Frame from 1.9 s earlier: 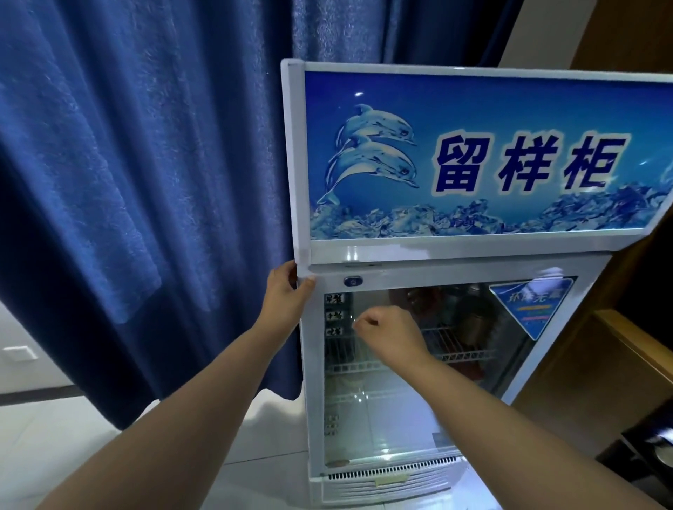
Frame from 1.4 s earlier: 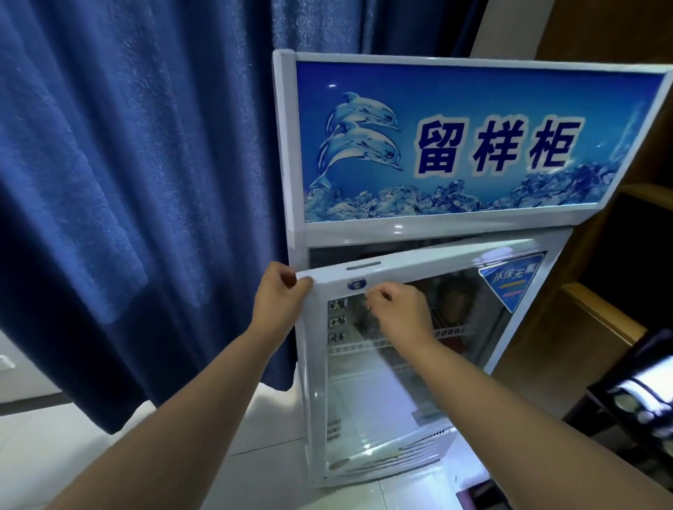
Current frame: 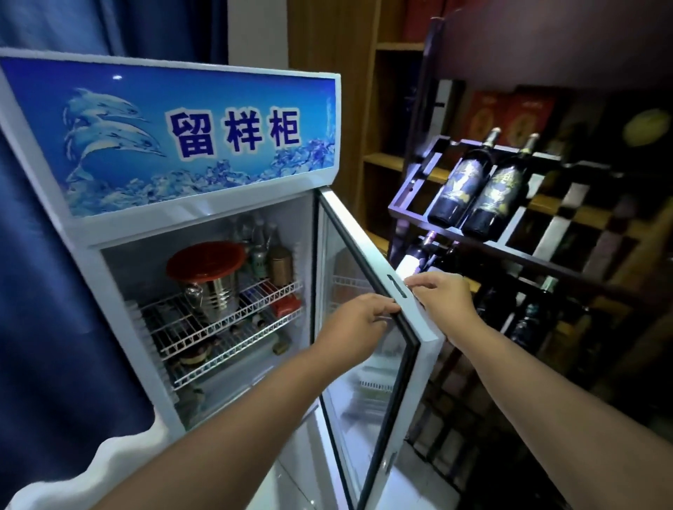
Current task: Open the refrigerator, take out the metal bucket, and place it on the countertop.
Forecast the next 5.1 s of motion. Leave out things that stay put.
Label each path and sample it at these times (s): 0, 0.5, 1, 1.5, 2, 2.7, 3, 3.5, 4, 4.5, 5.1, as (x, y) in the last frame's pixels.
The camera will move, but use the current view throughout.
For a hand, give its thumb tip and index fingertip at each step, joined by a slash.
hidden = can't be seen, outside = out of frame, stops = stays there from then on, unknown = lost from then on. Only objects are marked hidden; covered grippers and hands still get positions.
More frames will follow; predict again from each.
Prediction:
glass refrigerator door: (361, 352) (393, 332) (311, 264) stops
metal bucket: (213, 294) (213, 294) (213, 294) (213, 294) (218, 294) (222, 292) (228, 292) (243, 304) (237, 346) (150, 423) outside
red plastic lid: (207, 260) (207, 260) (207, 260) (207, 260) (206, 260) (214, 257) (220, 253) (235, 260) (223, 293) (114, 360) outside
left hand: (379, 319)/(401, 304) (410, 305)/(430, 296) (274, 305)/(283, 301) (211, 305)/(212, 307) (186, 271)/(184, 284) (197, 265)/(185, 270) (200, 259)/(186, 264) (211, 264)/(200, 269) (195, 306)/(182, 313) (53, 412)/(38, 424) unknown
right hand: (418, 289)/(403, 284) (444, 258)/(433, 261) (297, 264)/(293, 271) (253, 291)/(252, 289) (242, 256)/(236, 260) (236, 257)/(230, 257) (239, 252)/(240, 249) (257, 261)/(255, 255) (251, 291)/(250, 283) (149, 358)/(150, 341) outside

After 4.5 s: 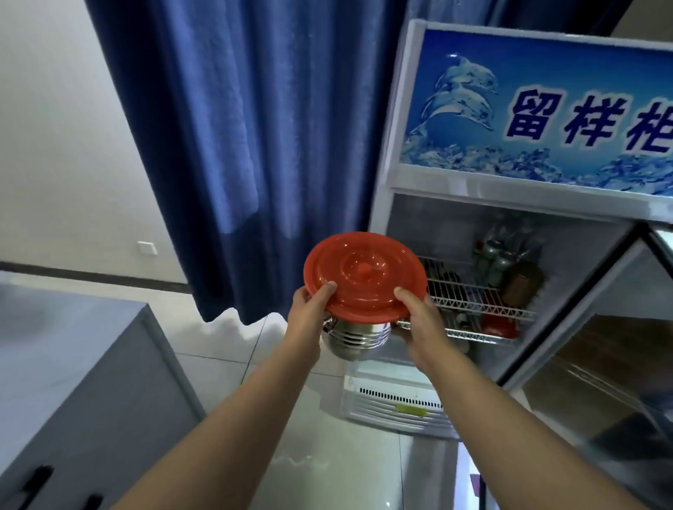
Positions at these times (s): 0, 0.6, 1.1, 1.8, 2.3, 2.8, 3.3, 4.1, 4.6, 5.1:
glass refrigerator door: (613, 394) (613, 394) (613, 394) (613, 394) (613, 394) (613, 394) (613, 394) (623, 467) (517, 390) (458, 323)
metal bucket: (359, 333) (175, 329) (69, 340) (61, 340) (56, 333) stops
red plastic lid: (365, 276) (138, 265) (9, 275) outside (19, 272) stops
left hand: (333, 282)/(322, 284) (88, 279)/(101, 281) outside outside (51, 254)/(44, 225) (281, 275)/(284, 245) (502, 325)/(498, 273) outside (587, 382)/(583, 329) (412, 255)/(425, 237)
right hand: (392, 289)/(397, 277) (171, 276)/(178, 267) (36, 283)/(45, 274) (27, 274)/(41, 269) (115, 260)/(116, 257) (331, 276)/(326, 277) (629, 354)/(610, 340) outside (577, 316)/(568, 322) (452, 242)/(462, 227)

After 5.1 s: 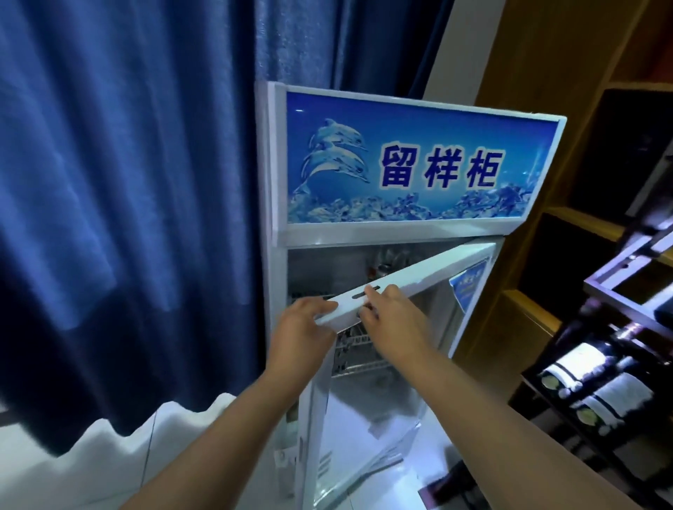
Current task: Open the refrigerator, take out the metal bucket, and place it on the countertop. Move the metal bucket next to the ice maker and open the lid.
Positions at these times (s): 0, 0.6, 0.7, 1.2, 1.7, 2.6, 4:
glass refrigerator door: (384, 373) (352, 329) (350, 330) (351, 324) (363, 320) (363, 320) hidden
left hand: (327, 327)/(335, 301) (281, 269)/(265, 255) (281, 266)/(263, 251) (278, 260)/(272, 244) (273, 272)/(270, 264) (4, 444)/(11, 435) outside
right hand: (362, 301)/(366, 280) (313, 294)/(327, 256) (311, 294)/(323, 258) (311, 293)/(317, 261) (309, 294)/(304, 271) (64, 406)/(40, 401) outside

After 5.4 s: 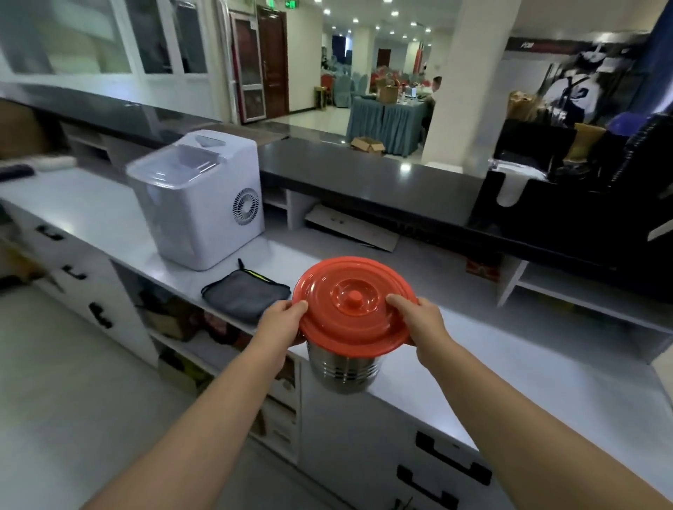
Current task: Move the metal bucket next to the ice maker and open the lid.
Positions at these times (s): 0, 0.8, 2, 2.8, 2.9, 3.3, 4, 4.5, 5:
metal bucket: (345, 364) (115, 320) (22, 237) (82, 209) (89, 206) (100, 203) (100, 189) stops
red plastic lid: (354, 305) (119, 264) (25, 201) (102, 184) (109, 182) (122, 181) (121, 177) (91, 135) (95, 159)
left hand: (303, 303)/(304, 305) (50, 269)/(58, 272) outside (55, 172)/(61, 177) (63, 169)/(70, 173) (80, 165)/(85, 170) (84, 152)/(84, 154) (43, 113)/(46, 115) (46, 146)/(45, 142)
right hand: (386, 295)/(393, 301) (143, 252)/(155, 255) (41, 186)/(57, 193) (105, 172)/(113, 177) (112, 169)/(122, 175) (121, 167)/(134, 174) (122, 152)/(119, 151) (95, 121)/(88, 114) (95, 142)/(91, 134)

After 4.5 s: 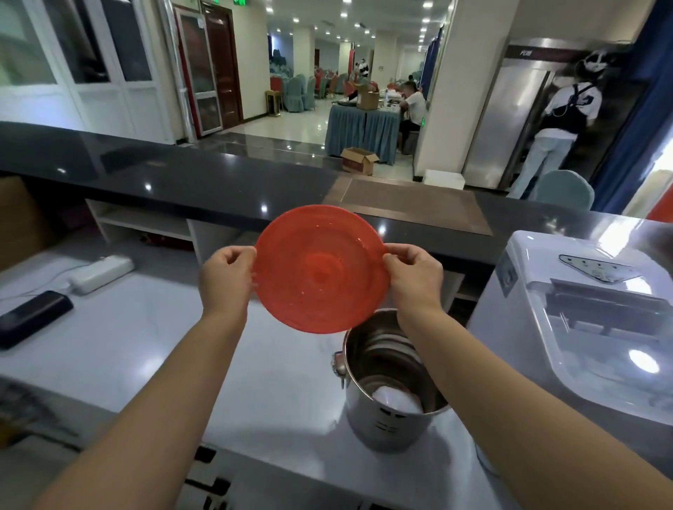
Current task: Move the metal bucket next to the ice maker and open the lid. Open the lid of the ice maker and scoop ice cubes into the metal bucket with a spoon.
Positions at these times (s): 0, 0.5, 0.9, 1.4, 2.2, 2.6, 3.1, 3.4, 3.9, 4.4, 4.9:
red plastic lid: (321, 269) (286, 295) (279, 350) (282, 356) stops
clear ice maker lid: (620, 347) (620, 347) (620, 347) (620, 347) (620, 347) (620, 347) (626, 352) (665, 321) (653, 246) (634, 234) (636, 234)
left hand: (249, 248)/(258, 253) (223, 303)/(218, 294) (234, 351)/(226, 342) (238, 326)/(250, 332) (504, 347)/(501, 312) (598, 409)/(564, 316) (614, 405)/(580, 309) (672, 343)/(610, 293) (605, 237)/(579, 227) (585, 254)/(584, 232) (563, 263)/(563, 233)
right hand: (386, 258)/(382, 249) (349, 288)/(344, 275) (383, 298)/(373, 288) (402, 310)/(389, 300) (530, 318)/(513, 312) outside outside outside outside outside outside

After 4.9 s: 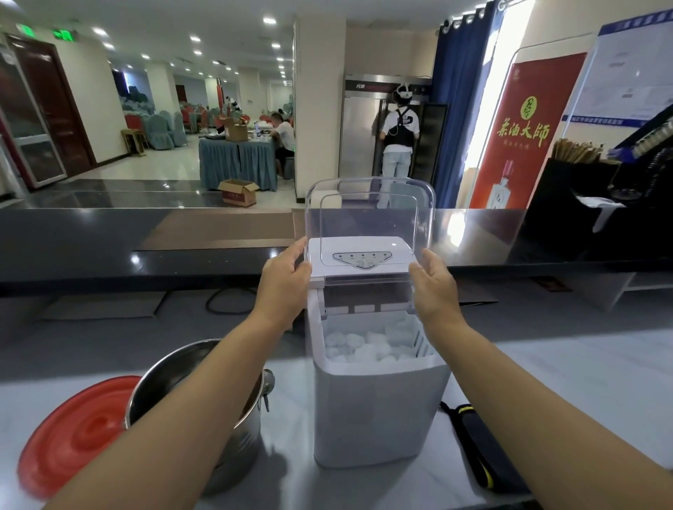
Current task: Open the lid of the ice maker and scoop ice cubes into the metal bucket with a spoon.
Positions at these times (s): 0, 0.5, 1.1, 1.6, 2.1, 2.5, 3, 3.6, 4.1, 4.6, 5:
metal bucket: (198, 412) (198, 412) (198, 412) (203, 411) (217, 413) (236, 418) (241, 421) (254, 420) (247, 419) (258, 418) (258, 418)
white plastic scoop: (208, 436) (208, 436) (208, 436) (209, 444) (224, 439) (225, 399) (271, 355) (359, 293) (400, 321) (401, 332) (399, 334)
left hand: (304, 261)/(306, 235) (217, 304)/(229, 291) (145, 361)/(154, 360) (147, 366)/(150, 368) (164, 365)/(166, 368) (184, 364)/(185, 369) (186, 372)/(180, 374) (180, 395)/(184, 401) (254, 328)/(252, 327) (306, 301)/(301, 303) (313, 301)/(311, 288)
right hand: (411, 264)/(414, 246) (277, 303)/(266, 295) (162, 429)/(155, 439) (162, 443)/(159, 449) (196, 428)/(209, 427) (241, 366)/(227, 367) (299, 332)/(286, 323) (392, 274)/(385, 261) (425, 282)/(412, 277) (403, 304)/(409, 305) (411, 293)/(406, 301)

